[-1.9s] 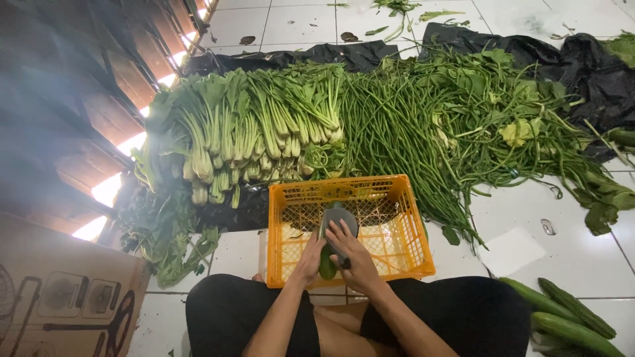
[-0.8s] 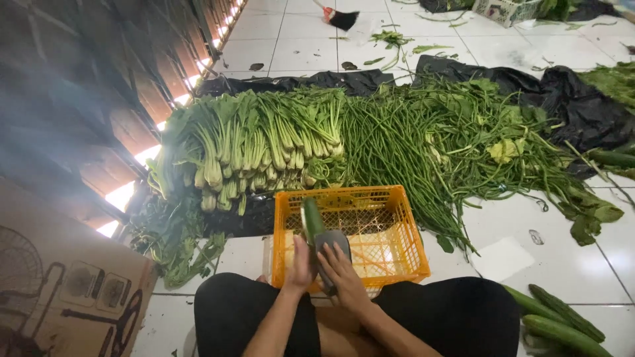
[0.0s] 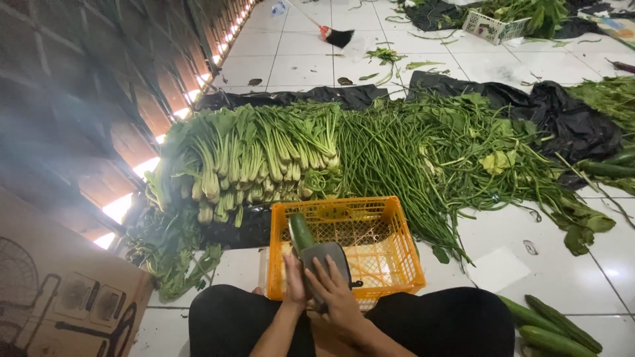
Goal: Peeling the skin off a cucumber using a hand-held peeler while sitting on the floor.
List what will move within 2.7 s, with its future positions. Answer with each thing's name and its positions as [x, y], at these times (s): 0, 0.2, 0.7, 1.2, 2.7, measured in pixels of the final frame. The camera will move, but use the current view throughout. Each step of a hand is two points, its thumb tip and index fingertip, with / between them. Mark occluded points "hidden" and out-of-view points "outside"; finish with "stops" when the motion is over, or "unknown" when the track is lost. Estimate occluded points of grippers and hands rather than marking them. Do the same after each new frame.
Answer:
green cucumber: [304, 244] [321, 245] [332, 258] [332, 255] [331, 252]
gray hand-held peeler: [326, 268] [336, 261] [342, 252] stops
left hand: [282, 256]/[306, 238] [307, 260]/[314, 237] [323, 261]/[325, 241] [330, 255]/[331, 240] [327, 250]/[332, 240]
right hand: [305, 302]/[306, 270] [320, 282]/[321, 256] [332, 268]/[337, 241] [338, 262]/[342, 235] [337, 259]/[339, 236]

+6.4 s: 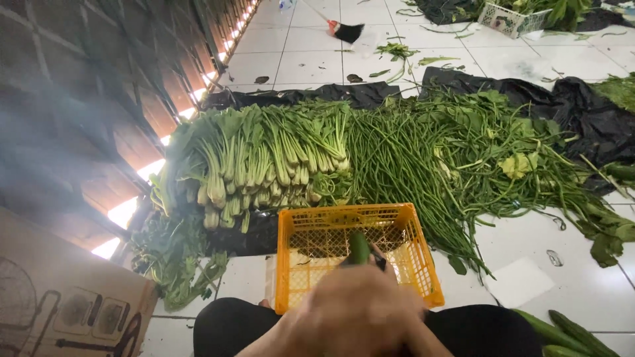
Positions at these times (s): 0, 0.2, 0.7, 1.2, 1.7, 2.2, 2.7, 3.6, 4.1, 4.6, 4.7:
green cucumber: [359, 252] [358, 259] [345, 254] [343, 260] [345, 257] [349, 266] [346, 253] [336, 246] [343, 251] [342, 252] [335, 246]
gray hand-held peeler: [376, 261] [374, 254] [358, 251] [351, 253] [353, 248] [360, 249] [359, 250] [350, 255] [354, 250] [352, 250] [348, 253]
left hand: [398, 302]/[386, 308] [364, 269]/[364, 263] [345, 258]/[347, 251] [343, 263]/[344, 250] [346, 259]/[345, 244] [347, 263]/[355, 257] [350, 259]/[347, 238] [340, 256]/[338, 239] [344, 259]/[341, 240] [346, 258]/[340, 237] [341, 257]/[335, 237]
right hand: [369, 259]/[370, 243] [365, 257]/[368, 237] [354, 267]/[357, 241] [349, 273]/[358, 243] [354, 266]/[358, 238] [356, 263]/[361, 237] [356, 262]/[359, 234] [356, 273]/[348, 241] [353, 267]/[350, 242] [353, 266]/[351, 243] [352, 269]/[345, 247]

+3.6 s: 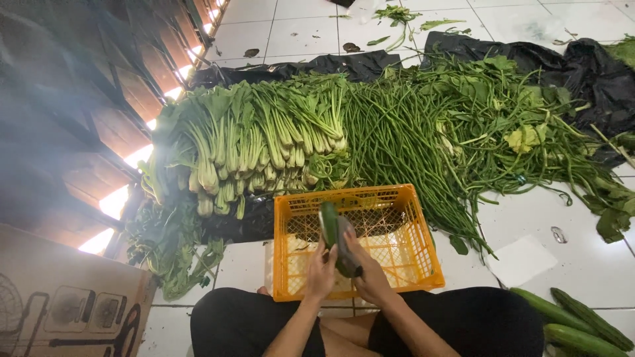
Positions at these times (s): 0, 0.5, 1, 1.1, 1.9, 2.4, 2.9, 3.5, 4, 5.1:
green cucumber: [331, 236] [339, 241] [338, 242] [331, 236] [332, 237] [326, 231] [329, 234] [337, 240] [329, 231] [340, 250]
gray hand-held peeler: [346, 245] [351, 240] [348, 240] [344, 243] [345, 245] [341, 242] [343, 241] [347, 241] [340, 246] [362, 231]
right hand: [353, 264]/[345, 231] [350, 257]/[347, 232] [349, 256]/[347, 232] [349, 259]/[341, 237] [347, 259]/[343, 233] [342, 258]/[339, 229] [346, 259]/[341, 230] [351, 260]/[346, 229] [339, 267]/[332, 244] [356, 239]/[359, 218]

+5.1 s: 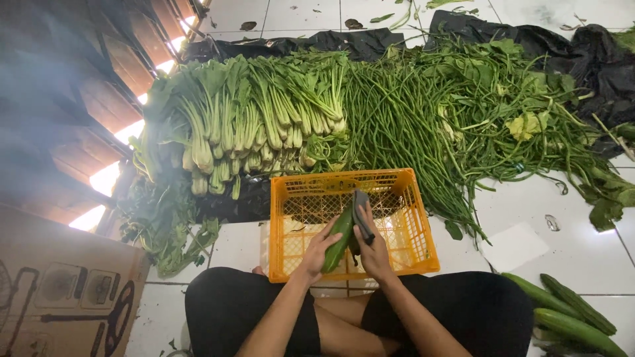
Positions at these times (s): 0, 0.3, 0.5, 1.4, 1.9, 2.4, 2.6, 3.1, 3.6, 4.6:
right hand: [356, 225]/[359, 204] [369, 221]/[364, 216] [369, 223]/[361, 219] [369, 221]/[358, 221] [369, 222]/[359, 220] [368, 222]/[360, 219] [368, 221]/[356, 223] [360, 220]/[356, 242] [358, 228]/[356, 249] [349, 226]/[349, 249]

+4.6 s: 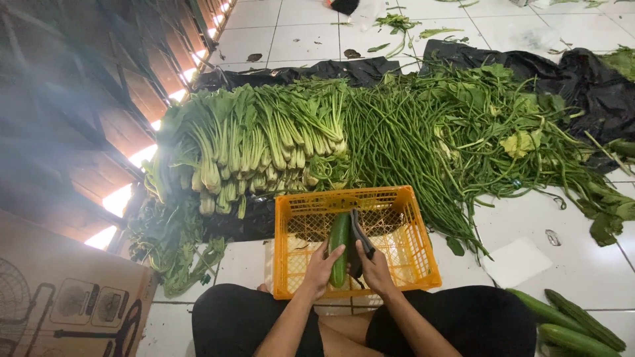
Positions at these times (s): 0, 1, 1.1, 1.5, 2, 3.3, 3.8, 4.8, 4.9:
gray hand-held peeler: [359, 239] [359, 239] [359, 240] [359, 238] [358, 238] [339, 243] stops
left hand: [345, 246]/[339, 236] [342, 251]/[343, 242] [341, 251]/[344, 242] [342, 251]/[343, 239] [341, 249]/[340, 239] [317, 238]/[330, 234] [316, 237]/[332, 238] [320, 242]/[325, 238] [319, 242]/[324, 238]
right hand: [349, 241]/[350, 264] [356, 246]/[350, 256] [356, 245]/[352, 240] [356, 244]/[349, 251] [356, 245]/[348, 251] [337, 261]/[334, 238] stops

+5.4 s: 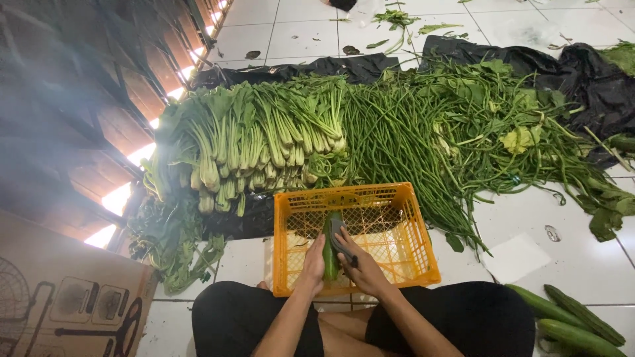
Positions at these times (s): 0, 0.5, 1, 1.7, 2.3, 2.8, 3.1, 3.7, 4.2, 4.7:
gray hand-held peeler: [340, 241] [340, 240] [340, 240] [340, 240] [340, 241] [340, 240] [352, 236] [345, 240] stops
left hand: [321, 238]/[325, 233] [322, 237]/[324, 231] [322, 237]/[324, 230] [322, 237]/[323, 230] [322, 237]/[324, 230] [322, 237]/[325, 228] [329, 240]/[343, 241] [327, 237]/[323, 224] [329, 239]/[329, 225] [332, 234]/[321, 218]
right hand: [337, 256]/[335, 236] [337, 256]/[335, 236] [338, 255]/[334, 236] [337, 255]/[334, 237] [337, 255]/[334, 237] [338, 255]/[334, 236] [345, 248]/[350, 225] [340, 254]/[339, 230] [348, 249]/[344, 229] [346, 251]/[342, 230]

